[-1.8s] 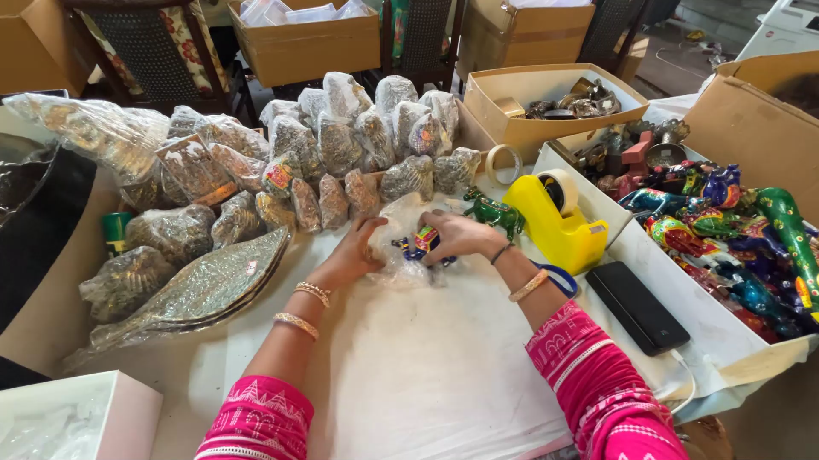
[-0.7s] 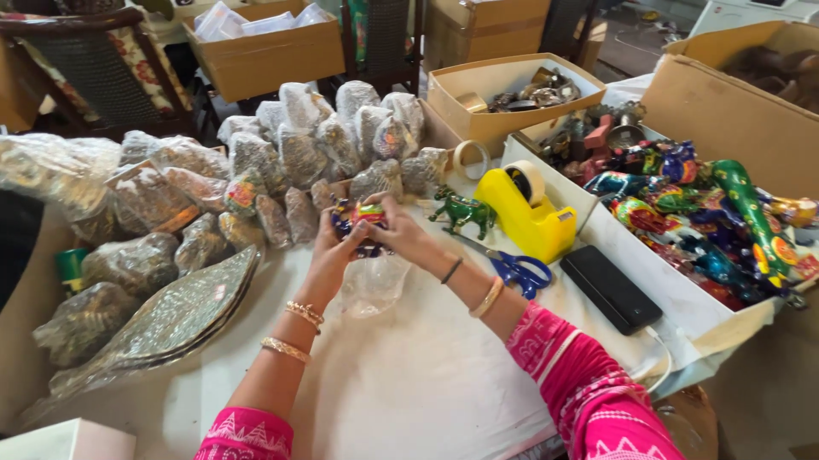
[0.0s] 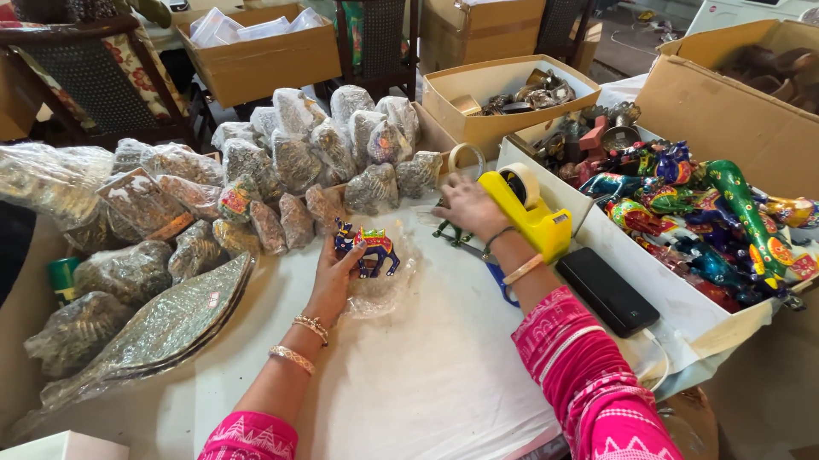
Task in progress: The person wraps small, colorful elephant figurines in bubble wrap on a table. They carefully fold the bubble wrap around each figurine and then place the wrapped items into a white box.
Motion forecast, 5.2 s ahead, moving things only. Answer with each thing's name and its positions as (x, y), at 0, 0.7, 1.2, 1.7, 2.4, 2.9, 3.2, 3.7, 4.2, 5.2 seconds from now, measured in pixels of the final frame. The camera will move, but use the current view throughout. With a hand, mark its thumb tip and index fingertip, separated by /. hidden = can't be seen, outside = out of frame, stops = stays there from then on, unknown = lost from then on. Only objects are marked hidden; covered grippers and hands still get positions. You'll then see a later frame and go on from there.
blue painted camel figurine: (370, 249) (374, 249) (385, 252) (385, 249) (354, 244) (340, 218) (344, 220) (362, 234) (385, 196) (365, 269)
clear bubble wrap piece: (379, 284) (379, 284) (379, 284) (379, 284) (379, 284) (379, 284) (379, 284) (379, 284) (370, 292) (359, 296)
white wiping cloth: (435, 207) (428, 183) (382, 221) (380, 219) (354, 228) (372, 249) (397, 221) (470, 233) stops
left hand: (360, 245)/(356, 232) (365, 249)/(357, 231) (390, 260)/(373, 238) (388, 254)/(373, 233) (340, 236)/(336, 219) (314, 223)/(316, 220) (309, 218)/(314, 214) (331, 224)/(337, 224) (356, 282)/(350, 262) (321, 258)/(329, 246)
right hand: (433, 214)/(446, 194) (442, 164)/(448, 163) (374, 220)/(381, 236) (379, 210)/(387, 216) (366, 243)/(349, 229) (365, 280)/(351, 277) (404, 210)/(410, 208) (373, 233)/(374, 204) (391, 204)/(394, 184) (368, 274)/(355, 254)

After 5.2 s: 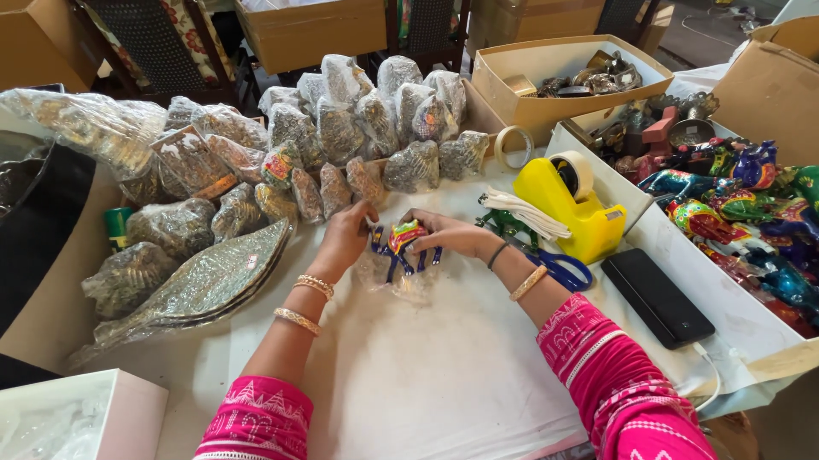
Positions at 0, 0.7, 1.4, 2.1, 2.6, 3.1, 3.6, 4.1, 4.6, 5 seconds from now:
clear bubble wrap piece: (402, 268) (398, 270) (396, 258) (396, 261) (382, 238) (388, 248) (420, 270) stops
left hand: (363, 229)/(371, 217) (375, 224)/(385, 216) (406, 266)/(394, 228) (401, 257)/(383, 224) (418, 284)/(416, 289) (447, 294)/(436, 296) (401, 254)/(392, 221) (403, 251)/(388, 215) (389, 227)/(385, 222) (395, 228)/(397, 212)
right hand: (410, 248)/(397, 228) (402, 252)/(393, 225) (423, 217)/(426, 187) (413, 248)/(398, 212) (407, 245)/(410, 217) (409, 234)/(419, 211) (415, 218)/(419, 211) (407, 223)/(405, 217) (407, 221)/(406, 215) (403, 220)/(403, 207)

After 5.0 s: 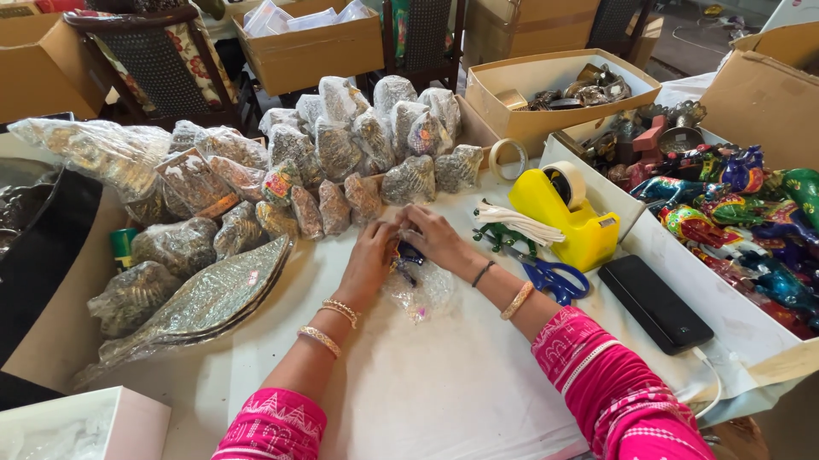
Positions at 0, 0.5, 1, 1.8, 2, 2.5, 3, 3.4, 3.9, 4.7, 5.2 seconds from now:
clear bubble wrap piece: (418, 281) (421, 278) (418, 281) (418, 284) (417, 283) (420, 272) (418, 270) (416, 266) (415, 266) (405, 266) (401, 265)
left hand: (394, 242)/(395, 227) (392, 241)/(392, 236) (392, 250)/(394, 245) (388, 291)/(406, 273) (397, 278)/(401, 268) (393, 271)/(398, 263) (403, 259)/(388, 240) (381, 265)/(377, 237) (371, 244)/(370, 226) (362, 233)/(362, 232) (371, 239)/(371, 233)
right hand: (402, 234)/(401, 222) (403, 240)/(399, 213) (403, 254)/(400, 236) (411, 250)/(401, 244) (410, 250)/(400, 246) (407, 256)/(400, 244) (405, 262)/(397, 250) (410, 261)/(412, 250) (406, 262)/(399, 246) (399, 258)/(399, 245) (398, 247)/(394, 224)

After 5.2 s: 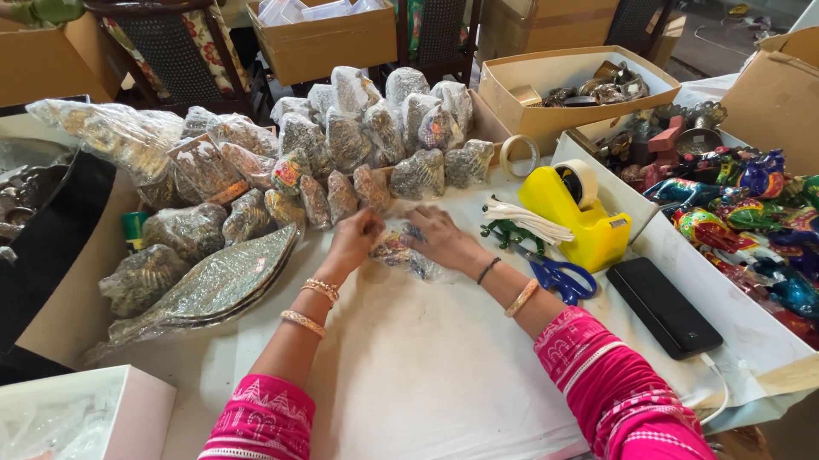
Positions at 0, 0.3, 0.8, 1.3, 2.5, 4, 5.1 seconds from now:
blue painted camel figurine: (403, 252) (427, 267) stops
clear bubble wrap piece: (407, 257) (409, 273) (409, 270) (410, 273) (409, 279) (413, 281) (417, 267)
left hand: (378, 230)/(378, 224) (391, 246)/(382, 225) (391, 251)/(387, 217) (397, 253)/(392, 218) (397, 251)/(392, 236) (407, 249)/(398, 246) (388, 228)/(382, 226)
right hand: (405, 239)/(402, 216) (408, 242)/(419, 235) (426, 201)/(428, 204) (414, 221)/(422, 217) (410, 232)/(416, 229) (415, 235)/(416, 227) (427, 210)/(432, 215)

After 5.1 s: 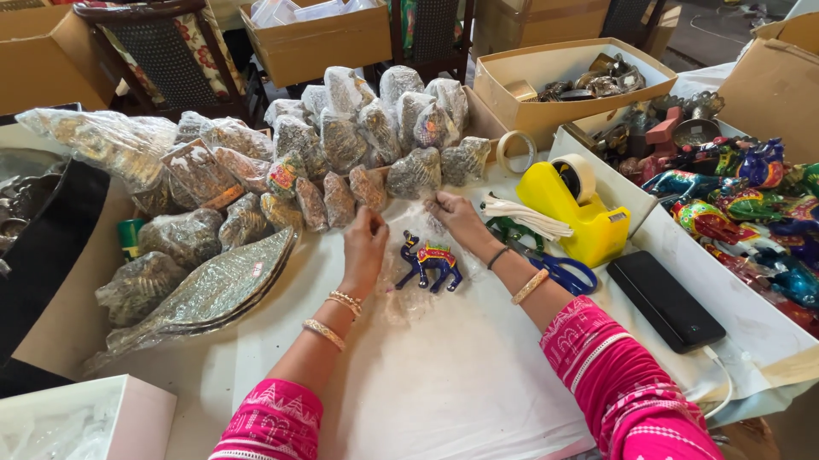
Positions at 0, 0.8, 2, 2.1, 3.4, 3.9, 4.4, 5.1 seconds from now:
left hand: (387, 225)/(380, 224) (414, 239)/(400, 224) (405, 230)/(401, 228) (404, 229)/(400, 226) (396, 227)/(383, 211) (389, 228)/(379, 216) (377, 215)/(372, 214) (365, 248)/(376, 214)
right hand: (425, 206)/(431, 211) (415, 219)/(417, 218) (483, 152)/(492, 149) (499, 149)/(508, 145) (398, 237)/(390, 217) (420, 200)/(418, 197) (471, 181)/(480, 180) (449, 267)/(413, 238)

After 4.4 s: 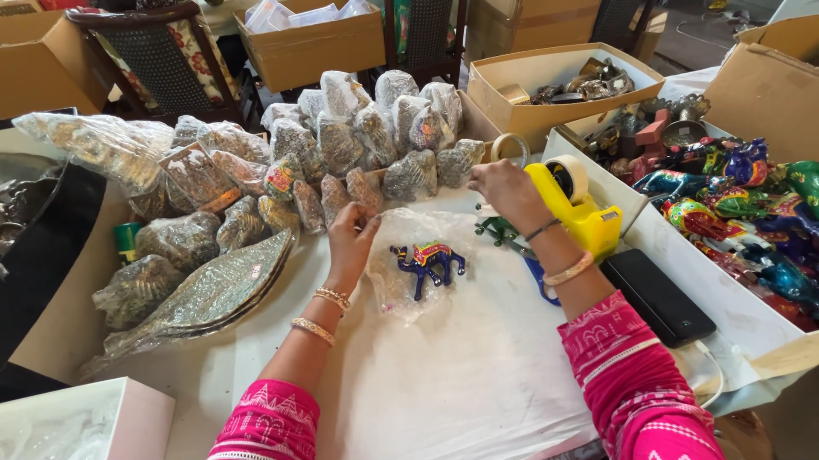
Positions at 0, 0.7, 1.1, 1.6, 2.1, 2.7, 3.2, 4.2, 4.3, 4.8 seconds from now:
blue painted camel figurine: (429, 263) (429, 256) (425, 214) (410, 248) stops
clear bubble wrap piece: (411, 264) (408, 268) (410, 262) (404, 260) (401, 255) (401, 251) (404, 251) (411, 260) stops
left hand: (377, 218)/(372, 217) (364, 251)/(376, 217) (362, 257)/(381, 214) (362, 256)/(374, 214) (356, 247)/(374, 207) (354, 241)/(362, 203) (389, 258)/(375, 202) (400, 253)/(398, 228) (400, 249)/(391, 218) (409, 248)/(387, 207)
right hand: (469, 184)/(477, 183) (448, 269)/(413, 241) (438, 233)/(415, 198) (419, 251)/(400, 228) (415, 246)/(396, 228) (411, 220)/(415, 193) (412, 220)/(414, 214) (414, 225)/(402, 203) (408, 235)/(390, 206) (408, 229)/(402, 224)

